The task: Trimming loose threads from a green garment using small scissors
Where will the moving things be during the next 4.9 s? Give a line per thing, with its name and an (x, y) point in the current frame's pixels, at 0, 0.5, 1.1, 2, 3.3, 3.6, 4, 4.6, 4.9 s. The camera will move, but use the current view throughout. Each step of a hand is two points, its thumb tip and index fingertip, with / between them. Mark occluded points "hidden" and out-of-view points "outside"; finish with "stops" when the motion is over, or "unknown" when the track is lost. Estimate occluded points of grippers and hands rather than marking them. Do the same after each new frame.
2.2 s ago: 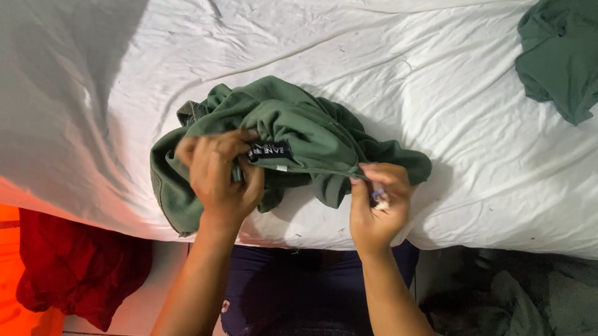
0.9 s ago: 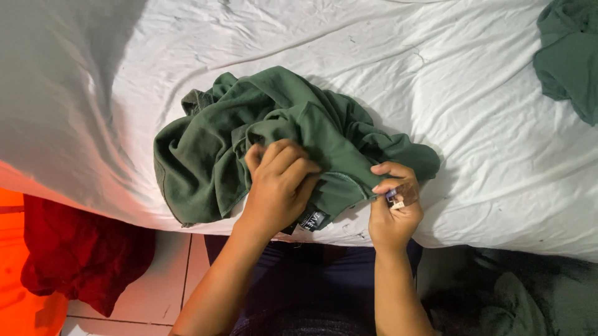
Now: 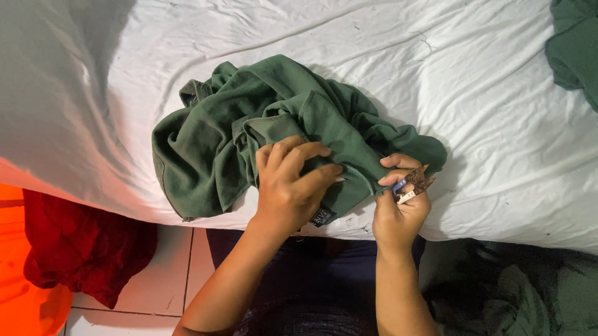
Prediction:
small thread snips: (411, 184) (416, 180) (392, 194) (404, 176) (443, 190) (358, 187) (362, 190) (379, 178) (379, 177)
left hand: (340, 171)/(337, 169) (330, 173)/(317, 166) (316, 166)/(315, 176) (314, 153)/(313, 158) (301, 166)/(322, 153) (306, 168)/(318, 169) (304, 174)/(289, 160) (302, 167)/(297, 141) (299, 162)/(295, 154)
right hand: (382, 178)/(380, 190) (381, 187)/(386, 186) (364, 186)/(373, 174) (384, 173)/(376, 173) (408, 179)/(414, 188) (343, 170)/(347, 176) (340, 173)/(351, 173) (365, 168)/(364, 173) (365, 167)/(364, 170)

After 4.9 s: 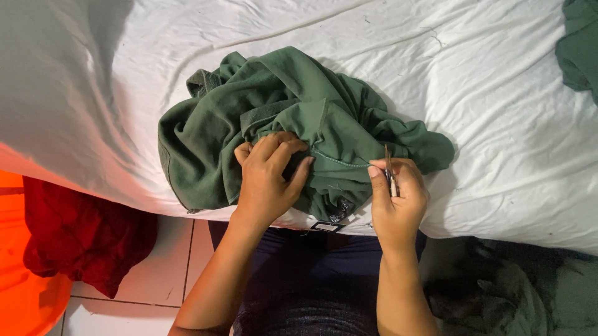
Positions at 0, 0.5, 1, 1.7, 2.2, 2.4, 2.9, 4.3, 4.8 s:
small thread snips: (390, 173) (345, 201) (428, 204) (353, 135) (350, 156) (360, 146) (371, 145) (357, 162) (336, 158)
left hand: (310, 156)/(306, 148) (310, 137)/(311, 139) (294, 122)/(298, 117) (311, 145)/(306, 123) (312, 143)/(316, 132) (322, 144)/(324, 133) (314, 140)/(316, 139) (315, 138)/(322, 123) (294, 150)/(294, 150)
right hand: (375, 163)/(374, 166) (338, 185)/(338, 180) (401, 190)/(403, 210) (325, 128)/(328, 136) (319, 144)/(330, 136) (336, 138)/(328, 138) (349, 139)/(335, 138) (357, 159)/(345, 155) (324, 153)/(327, 153)

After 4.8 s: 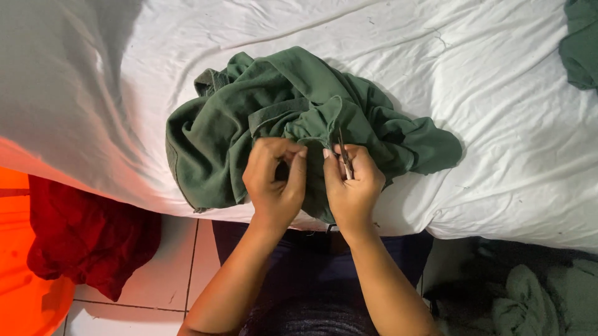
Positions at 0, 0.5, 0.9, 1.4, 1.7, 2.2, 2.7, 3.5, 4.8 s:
small thread snips: (344, 156) (337, 164) (347, 168) (329, 178) (325, 171) (322, 165) (323, 164) (323, 163) (331, 175)
left hand: (302, 147)/(302, 147) (308, 149)/(308, 143) (306, 151)/(310, 151) (302, 152)/(308, 153) (302, 153)/(308, 155) (303, 156)/(308, 157) (303, 157)/(309, 159) (301, 161)/(305, 162) (294, 158)/(301, 164)
right hand: (331, 150)/(335, 151) (325, 153)/(326, 159) (336, 173)/(337, 159) (339, 188)/(320, 191) (334, 179)/(315, 184) (330, 170)/(316, 169) (329, 166)/(318, 172) (332, 162)/(317, 175) (336, 166)/(317, 178)

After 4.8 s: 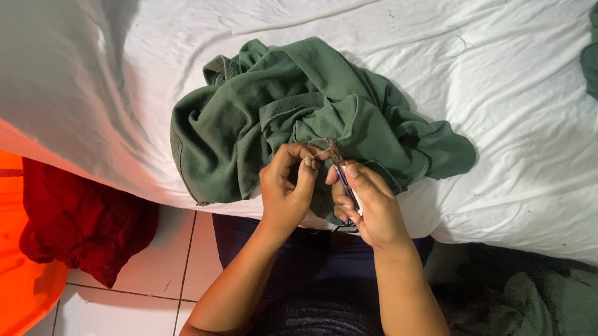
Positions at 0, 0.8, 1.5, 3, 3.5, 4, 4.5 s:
green garment with black label: (310, 119) (313, 121) (310, 122) (319, 126) stops
small thread snips: (344, 175) (344, 179) (335, 167) (379, 162) (393, 158) (377, 154) (396, 147)
left hand: (308, 156)/(315, 163) (322, 148)/(321, 144) (314, 151)/(320, 159) (327, 161)/(323, 138) (358, 142)/(363, 139) (349, 132)/(354, 132) (352, 96)/(349, 106)
right hand: (350, 167)/(329, 178) (352, 172)/(329, 178) (344, 164)/(324, 174) (346, 159)/(369, 150) (362, 151)/(389, 136) (363, 148)/(374, 146) (379, 156)/(388, 151)

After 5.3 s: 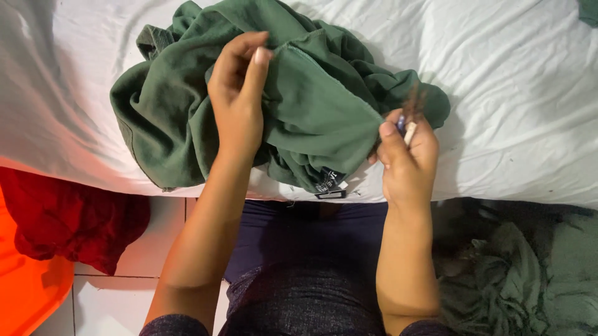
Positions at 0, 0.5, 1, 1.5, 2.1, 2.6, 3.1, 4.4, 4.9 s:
green garment with black label: (271, 93) (269, 84) (259, 82) (262, 84) (265, 85) (261, 83) stops
small thread snips: (409, 119) (425, 124) (381, 112) (419, 98) (401, 140) (412, 136) (408, 142) (384, 140) (404, 150)
left hand: (260, 53)/(264, 39) (291, 157)/(280, 136) (288, 126)/(298, 121) (265, 137)/(267, 125) (271, 145)/(261, 138) (285, 156)/(255, 133) (275, 146)/(249, 129) (291, 151)/(298, 154) (284, 148)/(296, 155)
right hand: (386, 125)/(388, 127) (397, 127)/(401, 132) (333, 102)/(363, 88) (384, 98)/(381, 101) (368, 139)/(371, 136) (379, 132)/(384, 129) (375, 141)/(378, 151) (339, 148)/(345, 138) (378, 145)/(363, 150)

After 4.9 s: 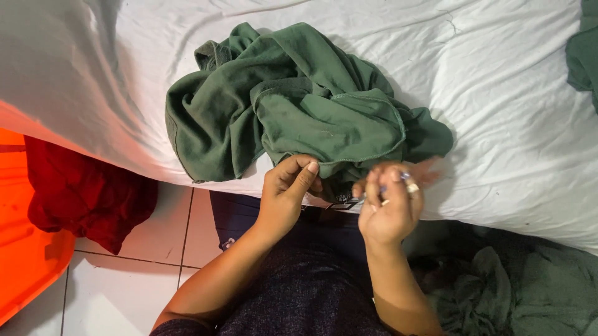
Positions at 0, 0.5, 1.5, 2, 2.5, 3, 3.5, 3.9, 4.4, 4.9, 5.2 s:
small thread snips: (414, 179) (391, 167) (425, 172) (334, 184) (363, 176) (375, 161) (333, 139) (394, 133) (390, 143) (378, 155) (373, 186)
left hand: (314, 163)/(322, 170) (324, 180)/(319, 147) (287, 160)/(286, 142) (309, 172)/(310, 150) (312, 174)/(310, 149) (308, 168)/(314, 157) (306, 173)/(318, 169) (304, 170)/(309, 160) (307, 164)/(312, 163) (296, 161)/(306, 159) (296, 161)/(305, 150)
right hand: (393, 172)/(380, 174) (364, 165)/(382, 156) (394, 160)/(416, 158) (320, 165)/(321, 159) (338, 164)/(343, 159) (353, 158)/(341, 164) (309, 141)/(323, 118) (373, 138)/(382, 124) (366, 140)/(373, 142) (350, 153)/(365, 137) (343, 168)/(356, 168)

